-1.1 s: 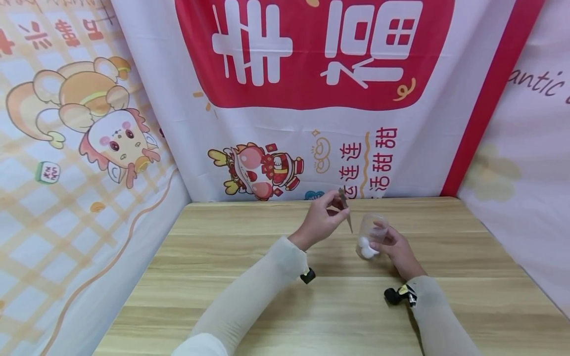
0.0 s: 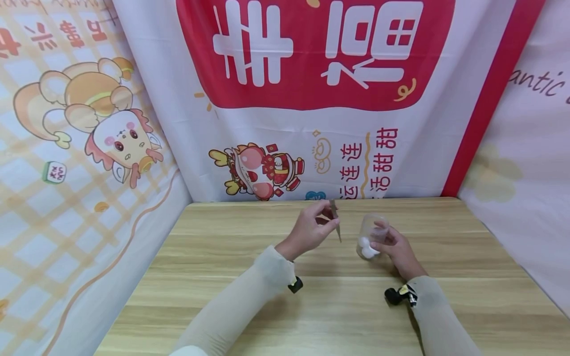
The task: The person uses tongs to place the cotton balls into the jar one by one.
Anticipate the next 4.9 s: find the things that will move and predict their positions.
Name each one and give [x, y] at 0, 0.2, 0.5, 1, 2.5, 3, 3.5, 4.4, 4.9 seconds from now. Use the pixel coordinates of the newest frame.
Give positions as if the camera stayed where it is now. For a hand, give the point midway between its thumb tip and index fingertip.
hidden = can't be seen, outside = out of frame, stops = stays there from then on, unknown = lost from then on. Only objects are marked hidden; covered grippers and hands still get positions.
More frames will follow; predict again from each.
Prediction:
metal tweezers: [336, 221] [332, 222] [326, 225] [320, 226] [294, 227] [288, 232] [282, 237] [273, 241] [269, 244]
left hand: [334, 216] [331, 217] [324, 219] [318, 220] [291, 222] [285, 226] [280, 229] [272, 236] [267, 239]

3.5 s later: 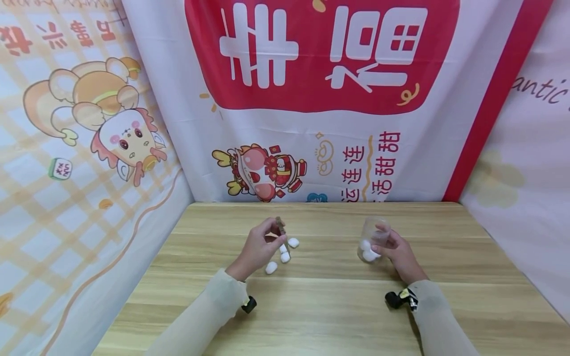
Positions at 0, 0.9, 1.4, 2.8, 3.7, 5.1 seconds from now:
metal tweezers: [284, 238] [275, 243] [270, 245] [267, 250] [266, 249] [264, 244]
left hand: [282, 231] [274, 237] [268, 240] [265, 244] [263, 244] [262, 238]

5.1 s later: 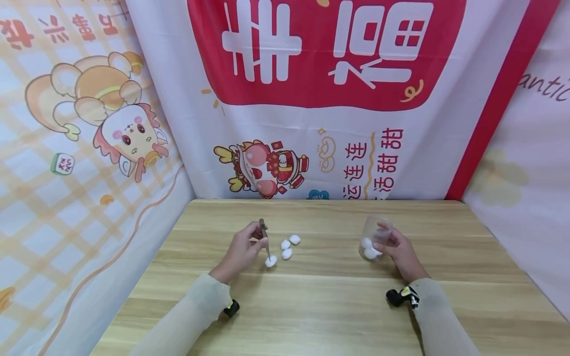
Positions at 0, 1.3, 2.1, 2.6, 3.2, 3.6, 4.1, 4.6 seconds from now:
metal tweezers: [265, 240] [269, 231] [275, 229] [282, 224] [289, 221] [295, 220] [302, 218] [311, 214]
white cotton ball: [271, 261] [273, 253] [279, 251] [286, 247] [293, 242] [299, 240] [304, 238] [315, 235]
left hand: [264, 235] [268, 226] [274, 225] [280, 221] [288, 217] [295, 215] [300, 214] [310, 211]

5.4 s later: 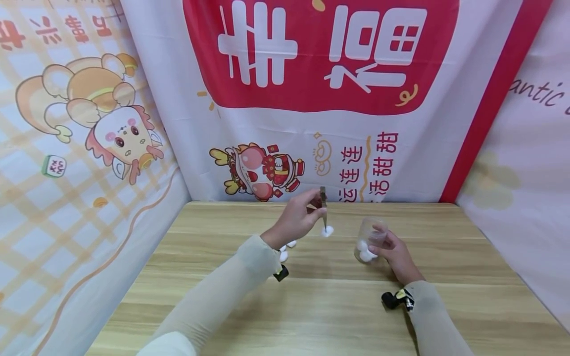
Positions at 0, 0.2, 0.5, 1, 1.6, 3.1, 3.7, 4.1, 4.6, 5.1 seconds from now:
metal tweezers: [324, 209] [329, 207] [334, 207] [341, 205] [349, 204] [364, 202] [367, 201] [369, 202] [368, 204] [366, 208]
white cotton ball: [328, 231] [332, 229] [338, 229] [344, 228] [353, 227] [368, 226] [372, 225] [375, 225] [373, 226] [372, 229]
left hand: [324, 207] [327, 205] [334, 204] [340, 203] [349, 202] [362, 199] [365, 198] [367, 199] [366, 200] [365, 204]

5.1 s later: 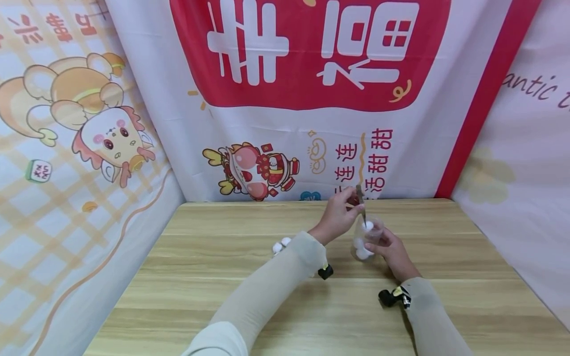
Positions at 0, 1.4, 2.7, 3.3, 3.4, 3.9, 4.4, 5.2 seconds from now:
metal tweezers: [362, 206] [354, 201] [319, 206] [305, 208] [303, 208] [294, 211] [289, 215] [278, 222]
white cotton ball: [368, 226] [368, 244] stops
left hand: [360, 202] [352, 197] [317, 201] [304, 203] [301, 205] [291, 206] [286, 210] [276, 217]

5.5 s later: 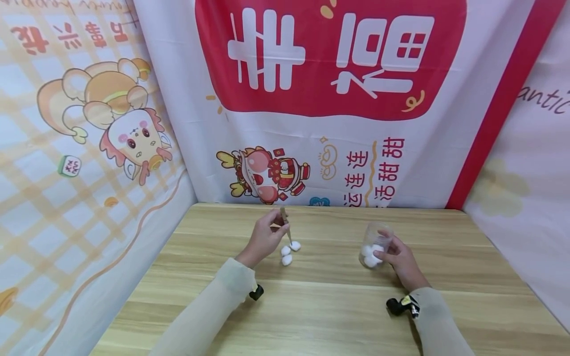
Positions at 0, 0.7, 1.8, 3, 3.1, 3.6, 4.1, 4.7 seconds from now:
white cotton ball: [285, 250] [285, 250] [285, 251] [283, 248] [283, 248] [283, 245] [284, 241] [288, 236]

